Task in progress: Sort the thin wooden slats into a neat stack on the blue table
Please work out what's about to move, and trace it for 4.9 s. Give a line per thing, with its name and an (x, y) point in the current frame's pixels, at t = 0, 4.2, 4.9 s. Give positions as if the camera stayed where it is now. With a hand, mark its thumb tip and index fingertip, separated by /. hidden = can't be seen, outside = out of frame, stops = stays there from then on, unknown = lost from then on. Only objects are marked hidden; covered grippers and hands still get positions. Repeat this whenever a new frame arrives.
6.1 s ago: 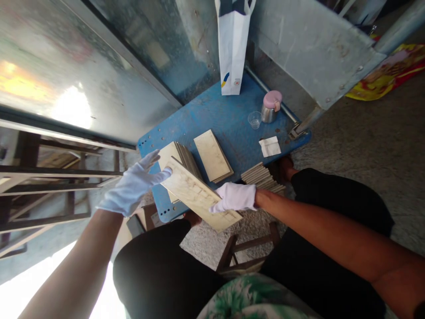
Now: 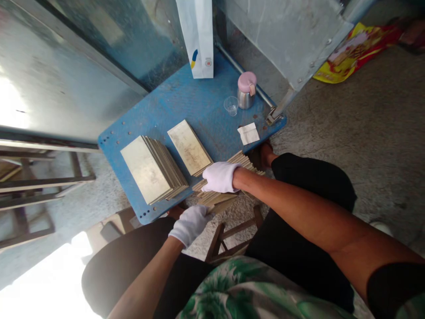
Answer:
thin pale wooden slat: (189, 147) (199, 186) (196, 195)
left hand: (212, 215)/(207, 220) (218, 184)/(180, 176) (200, 193)/(176, 183)
right hand: (202, 191)/(208, 182) (189, 164)/(201, 170) (183, 189)/(200, 188)

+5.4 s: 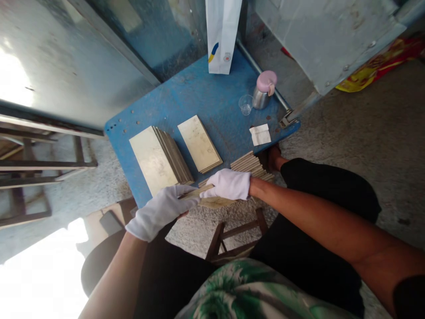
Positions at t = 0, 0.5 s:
thin pale wooden slat: (206, 195) (216, 195)
left hand: (200, 201)/(200, 195) (219, 203)/(214, 205)
right hand: (201, 194)/(207, 194) (205, 197)/(218, 195)

